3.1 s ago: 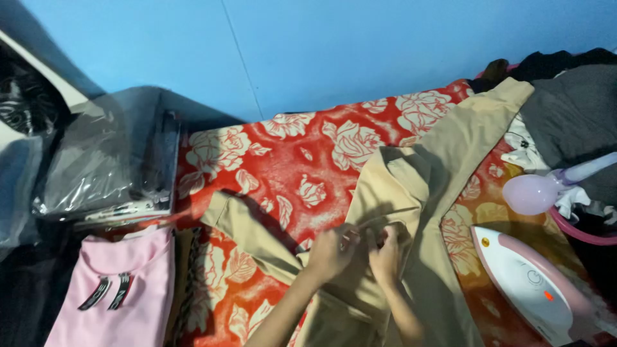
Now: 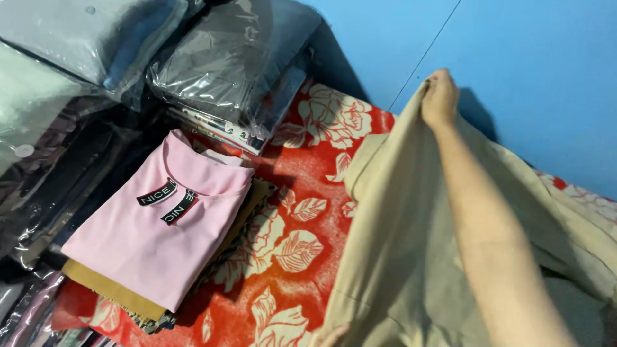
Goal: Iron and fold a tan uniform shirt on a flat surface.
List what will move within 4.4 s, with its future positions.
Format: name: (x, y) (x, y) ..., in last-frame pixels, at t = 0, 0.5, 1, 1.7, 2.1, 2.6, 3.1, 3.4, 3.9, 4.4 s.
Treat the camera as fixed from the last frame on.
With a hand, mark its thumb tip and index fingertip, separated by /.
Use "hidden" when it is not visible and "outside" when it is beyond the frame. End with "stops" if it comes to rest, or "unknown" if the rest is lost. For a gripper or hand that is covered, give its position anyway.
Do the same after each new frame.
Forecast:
tan uniform shirt: (448, 246) (427, 245) (404, 245) (418, 248) (415, 252) (420, 244) (401, 286) (409, 281) (405, 271) (401, 265)
right hand: (435, 80)/(431, 80) (372, 204)/(378, 183) outside outside outside outside outside (534, 239)/(537, 237) (570, 233)/(596, 234) (592, 243)/(595, 255)

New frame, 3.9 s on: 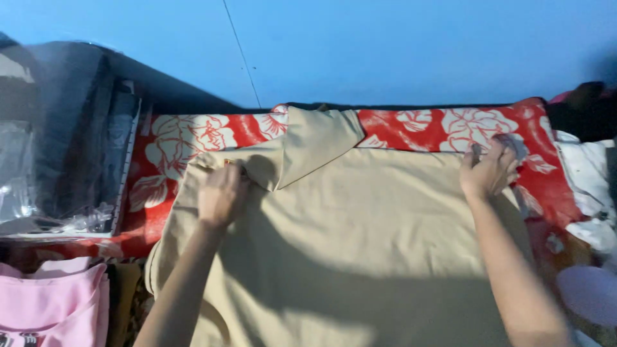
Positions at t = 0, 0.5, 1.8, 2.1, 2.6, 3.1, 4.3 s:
left hand: (251, 183)/(234, 160) (232, 127)/(188, 116) (260, 182)/(249, 156) (295, 241)/(287, 208) (367, 309)/(353, 268) outside/(411, 329) outside/(326, 331)
right hand: (473, 152)/(495, 144) (498, 150)/(504, 159) (506, 203)/(525, 184) (345, 316)/(343, 282) outside/(457, 339) outside outside

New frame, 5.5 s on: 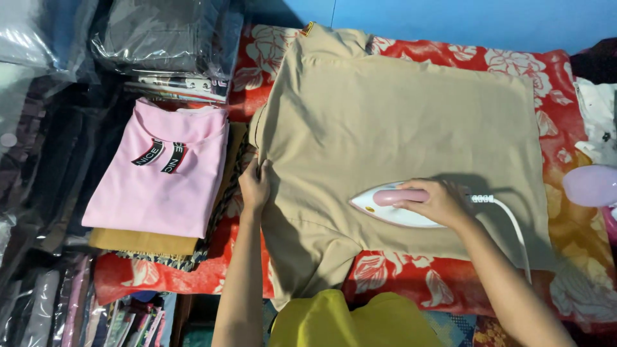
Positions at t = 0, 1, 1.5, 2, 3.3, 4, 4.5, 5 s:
pink and white iron: (410, 204) (297, 183) (286, 183) (287, 176) (289, 187) (290, 197) (328, 182) (407, 239)
left hand: (267, 162)/(266, 165) (254, 210)/(245, 210) (253, 210)/(246, 210) (254, 210)/(246, 210) (261, 221)/(253, 222) (262, 224)/(254, 225) (262, 224)/(254, 225) (263, 216)/(259, 225)
right hand: (402, 201)/(404, 182) (282, 185)/(281, 167) (273, 183)/(272, 164) (271, 178)/(273, 161) (272, 185)/(273, 168) (273, 198)/(277, 179) (309, 177)/(315, 161) (395, 238)/(399, 220)

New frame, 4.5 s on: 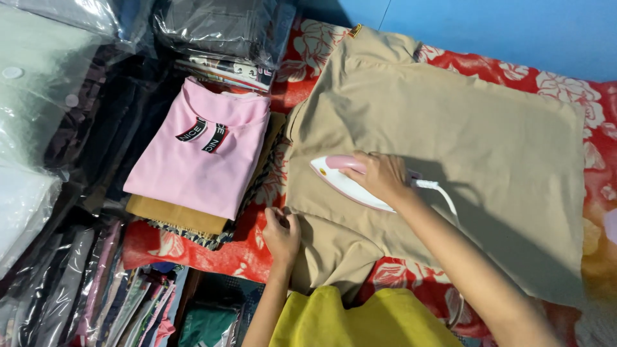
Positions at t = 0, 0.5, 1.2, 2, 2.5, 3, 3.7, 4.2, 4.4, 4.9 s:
pink and white iron: (364, 181) (433, 251) (435, 256) (395, 228) (340, 206) (323, 194) (328, 192) (333, 202) (344, 208) (460, 244)
left hand: (287, 213)/(279, 213) (289, 205)/(284, 213) (284, 204)/(279, 213) (288, 210)/(284, 220) (285, 210)/(284, 223) stops
right hand: (344, 174)/(351, 158) (421, 249)/(426, 231) (411, 254)/(429, 239) (370, 228)/(388, 215) (313, 205)/(332, 193) (296, 196)/(313, 181) (300, 187)/(321, 174) (305, 202)/(323, 184) (314, 206)/(334, 191) (440, 240)/(455, 227)

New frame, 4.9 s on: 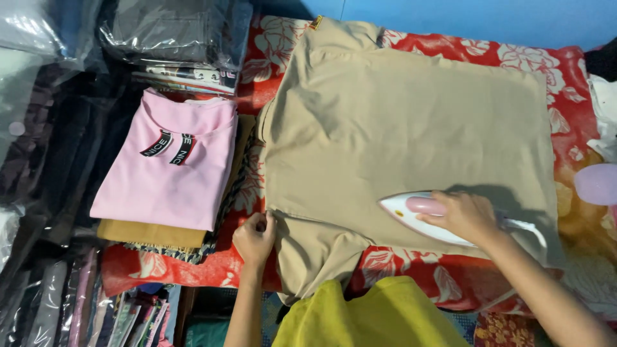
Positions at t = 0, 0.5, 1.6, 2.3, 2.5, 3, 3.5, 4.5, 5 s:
pink and white iron: (439, 217) (453, 233) (408, 191) (497, 243) (495, 227) (476, 219) (464, 221) (536, 224) (457, 190)
left hand: (269, 214)/(267, 223) (377, 203)/(367, 172) (317, 184)/(300, 164) (319, 183)/(300, 164) (318, 183)/(299, 165) (318, 184)/(300, 164) (318, 183)/(300, 164) (326, 180)/(304, 162) (417, 190)/(402, 165)
right hand: (419, 215)/(433, 200) (423, 230)/(450, 229) (376, 175)/(397, 177) (461, 250)/(485, 243) (467, 205)/(491, 211) (453, 192)/(476, 204) (433, 214)/(457, 214) (549, 182)/(559, 197) (454, 166)/(457, 148)

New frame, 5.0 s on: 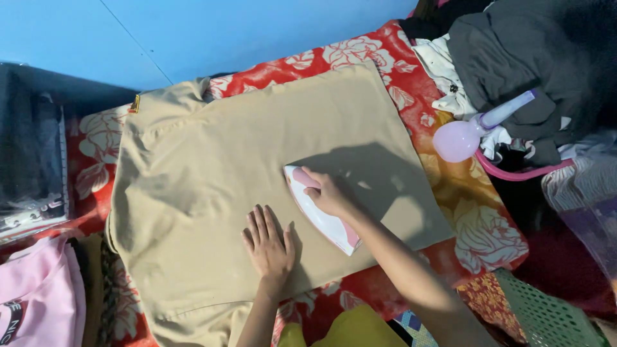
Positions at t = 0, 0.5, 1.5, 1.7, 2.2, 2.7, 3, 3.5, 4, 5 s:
pink and white iron: (323, 208) (406, 168) (314, 134) (309, 130) (318, 158) (310, 134) (328, 190) (331, 144) (350, 118) (326, 114)
left hand: (288, 226)/(265, 208) (288, 227)/(264, 207) (280, 239)/(258, 219) stops
right hand: (309, 189)/(306, 168) (403, 141)/(409, 126) (300, 108)/(304, 94) (292, 104)/(296, 90) (304, 130)/(309, 114) (295, 104)/(300, 91) (319, 172)/(328, 146) (328, 130)/(343, 111) (358, 107)/(361, 96) (325, 110)/(329, 95)

